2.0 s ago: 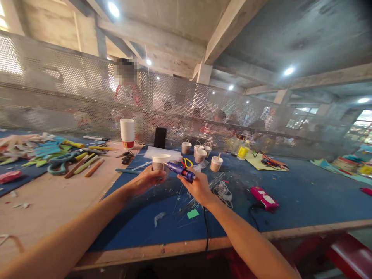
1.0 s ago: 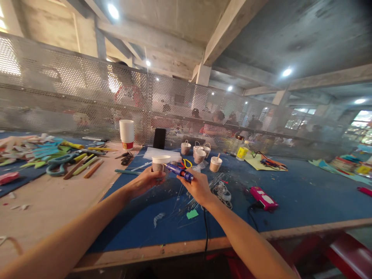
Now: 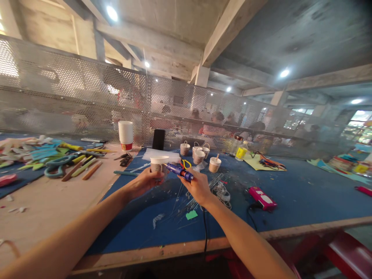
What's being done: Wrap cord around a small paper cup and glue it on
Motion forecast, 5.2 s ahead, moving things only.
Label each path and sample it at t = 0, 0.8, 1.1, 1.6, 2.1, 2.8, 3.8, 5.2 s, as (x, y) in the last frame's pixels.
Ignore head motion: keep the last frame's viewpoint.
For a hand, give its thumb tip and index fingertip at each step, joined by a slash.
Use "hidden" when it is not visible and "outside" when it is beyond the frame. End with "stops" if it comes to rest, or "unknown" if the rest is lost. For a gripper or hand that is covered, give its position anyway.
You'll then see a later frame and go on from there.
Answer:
right hand: (180, 176)/(184, 177) (181, 175)/(184, 175) (182, 175)/(185, 175) (182, 175)/(184, 176) (180, 178)/(183, 178) (180, 178)/(183, 177) (185, 175)/(191, 180) (175, 172)/(176, 171)

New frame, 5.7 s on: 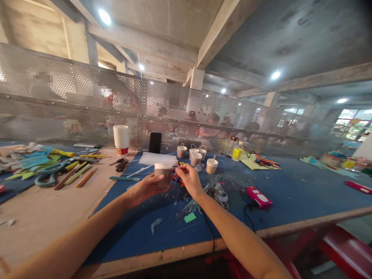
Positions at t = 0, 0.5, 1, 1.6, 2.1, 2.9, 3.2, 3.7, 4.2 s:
left hand: (165, 176)/(173, 171) (164, 176)/(172, 172) (164, 177)/(172, 173) (164, 179)/(173, 175) (165, 179)/(173, 174) (171, 180)/(174, 174) (170, 181)/(174, 174) (166, 175)/(169, 174) (166, 176)/(168, 174)
right hand: (177, 168)/(177, 171) (177, 169)/(177, 171) (176, 169)/(178, 172) (174, 171)/(178, 174) (174, 172)/(178, 174) (173, 173)/(175, 176) (173, 174)/(175, 176) (169, 179)/(170, 176) (167, 184)/(165, 183)

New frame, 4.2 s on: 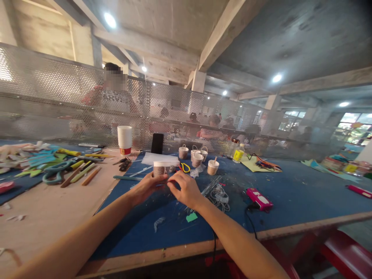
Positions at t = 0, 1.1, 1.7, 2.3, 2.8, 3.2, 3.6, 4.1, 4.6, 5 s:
blue hot glue gun: hidden (192, 161) (188, 167) (184, 175) stops
left hand: (169, 176)/(170, 174) (163, 173)/(164, 169) (166, 176)/(169, 172) stops
right hand: (170, 183)/(168, 182) (195, 170)/(194, 170) (184, 175)/(181, 175) (180, 180)/(181, 178) (180, 181)/(182, 180) (180, 180)/(182, 178) (180, 181)/(183, 179) (180, 181)/(184, 179) stops

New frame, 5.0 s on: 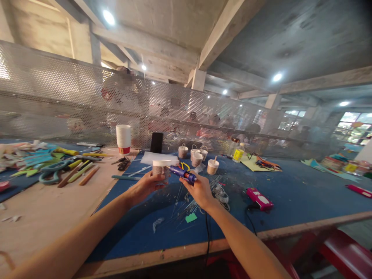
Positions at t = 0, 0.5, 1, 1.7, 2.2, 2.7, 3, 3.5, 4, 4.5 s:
blue hot glue gun: (184, 174) (184, 173) (184, 173) (183, 175) (182, 177) (181, 177) (182, 176) (183, 175) (184, 174) (193, 165)
right hand: (181, 179)/(185, 179) (182, 178)/(186, 179) (183, 178)/(186, 179) (182, 179)/(186, 181) (182, 180)/(185, 182) (183, 180)/(186, 183) (183, 179)/(187, 182) (184, 179)/(188, 182) (184, 178)/(187, 182) (190, 170)/(192, 175)

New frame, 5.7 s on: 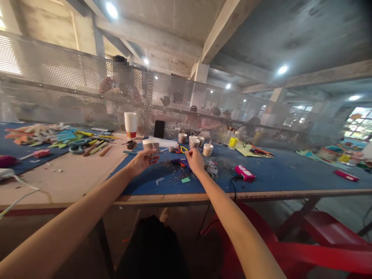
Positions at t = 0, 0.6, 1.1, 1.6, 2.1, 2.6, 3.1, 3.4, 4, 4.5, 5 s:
left hand: (157, 151)/(157, 149) (157, 148)/(161, 148) (157, 147)/(160, 147) (158, 148)/(162, 147) (159, 150)/(164, 147) stops
right hand: (186, 152)/(188, 155) (151, 156)/(159, 153) (161, 149)/(163, 148) (165, 142)/(166, 145) (167, 142)/(168, 145) (167, 143)/(168, 146) (166, 145)/(168, 147) (165, 145)/(168, 148) (167, 144)/(167, 146) (163, 147)/(165, 149) (165, 147)/(167, 149)

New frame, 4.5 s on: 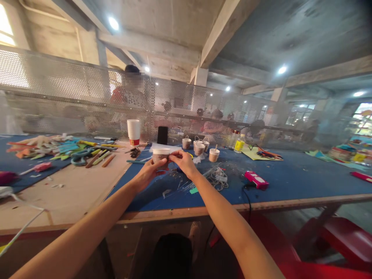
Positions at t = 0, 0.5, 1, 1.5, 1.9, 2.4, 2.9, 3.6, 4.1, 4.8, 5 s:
blue hot glue gun: (181, 170) (181, 170) (181, 170) (181, 170) (181, 170) (181, 170) (181, 170) (181, 170) (181, 170) (189, 168) (191, 156)
right hand: (169, 156)/(170, 157) (170, 155)/(173, 157) (168, 156)/(169, 160) (183, 154)/(183, 155) (185, 157)/(185, 158) (169, 158)/(169, 158) (169, 158)/(169, 159) (183, 154)/(182, 155) (166, 169)/(164, 167) (191, 169)/(196, 174) (193, 160)/(196, 164)

